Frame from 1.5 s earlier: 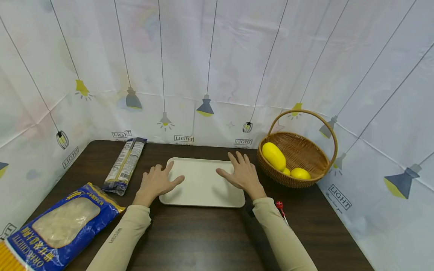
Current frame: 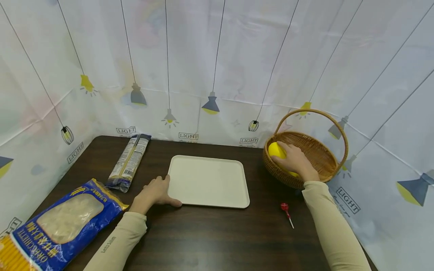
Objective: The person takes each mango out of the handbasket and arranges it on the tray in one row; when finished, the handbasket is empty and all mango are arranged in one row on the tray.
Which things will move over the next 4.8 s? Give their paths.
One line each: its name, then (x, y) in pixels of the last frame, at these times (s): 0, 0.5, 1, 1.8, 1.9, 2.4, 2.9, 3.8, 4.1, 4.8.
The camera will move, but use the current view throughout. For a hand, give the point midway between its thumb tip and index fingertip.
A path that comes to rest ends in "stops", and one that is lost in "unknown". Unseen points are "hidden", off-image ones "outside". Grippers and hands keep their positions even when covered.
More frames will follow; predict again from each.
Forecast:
yellow mango: (277, 153) (282, 147) (268, 142) (222, 160) (218, 163) (205, 170) (191, 167) (180, 165) stops
right hand: (280, 148) (285, 142) (271, 137) (226, 153) (222, 156) (209, 161) (196, 158) (187, 155) (191, 153) (221, 145)

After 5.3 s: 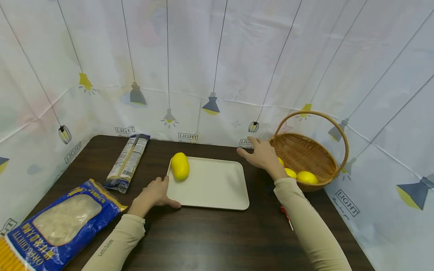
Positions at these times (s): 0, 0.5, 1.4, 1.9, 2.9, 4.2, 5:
yellow mango: (290, 173) (290, 173) (290, 173) (288, 172) (290, 167) (261, 150) (224, 160)
right hand: (250, 143) (274, 148) (289, 165) (289, 168) (291, 161) (263, 144) (227, 157)

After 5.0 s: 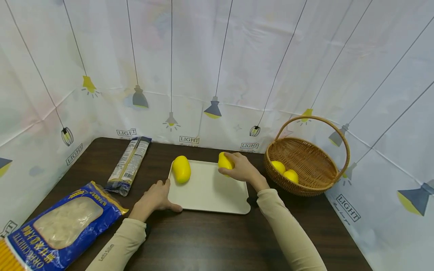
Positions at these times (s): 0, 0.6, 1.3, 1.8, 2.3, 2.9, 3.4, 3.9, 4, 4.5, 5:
yellow mango: (226, 163) (206, 169) (198, 170) stops
right hand: (229, 160) (210, 166) (201, 168) (202, 168) (215, 161) (247, 148) (272, 144) (287, 149) (288, 150) (292, 155) (293, 163)

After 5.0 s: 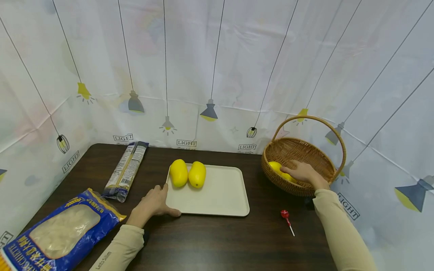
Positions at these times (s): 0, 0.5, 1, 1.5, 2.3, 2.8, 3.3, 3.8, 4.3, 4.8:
yellow mango: (286, 177) (288, 178) (287, 176) (288, 175) (289, 168) (285, 164) (273, 158) (251, 157) (230, 165) (218, 174)
right hand: (290, 163) (289, 166) (288, 172) (289, 171) (290, 163) (285, 156) (275, 150) (253, 151) (232, 161) (221, 169)

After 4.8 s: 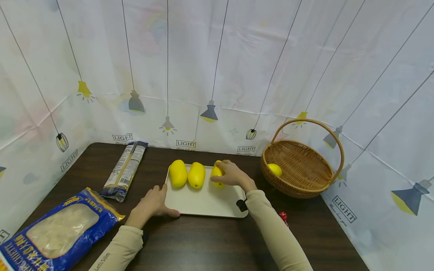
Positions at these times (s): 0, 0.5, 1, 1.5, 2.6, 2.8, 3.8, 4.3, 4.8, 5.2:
right hand: (221, 170) (215, 172) (214, 173) (214, 172) (238, 157) (247, 153) (278, 157) (280, 161) (278, 163) (277, 164)

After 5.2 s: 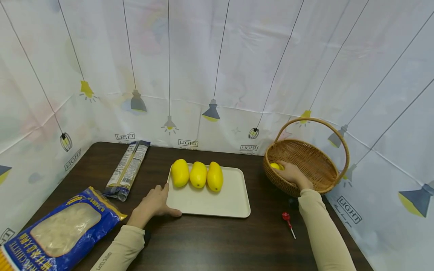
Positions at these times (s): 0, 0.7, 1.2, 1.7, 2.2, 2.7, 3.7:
yellow mango: (277, 167) (279, 166) (283, 162) (277, 156) (261, 156) (243, 163) (233, 178)
right hand: (281, 164) (283, 162) (286, 158) (280, 152) (264, 152) (247, 161) (237, 178)

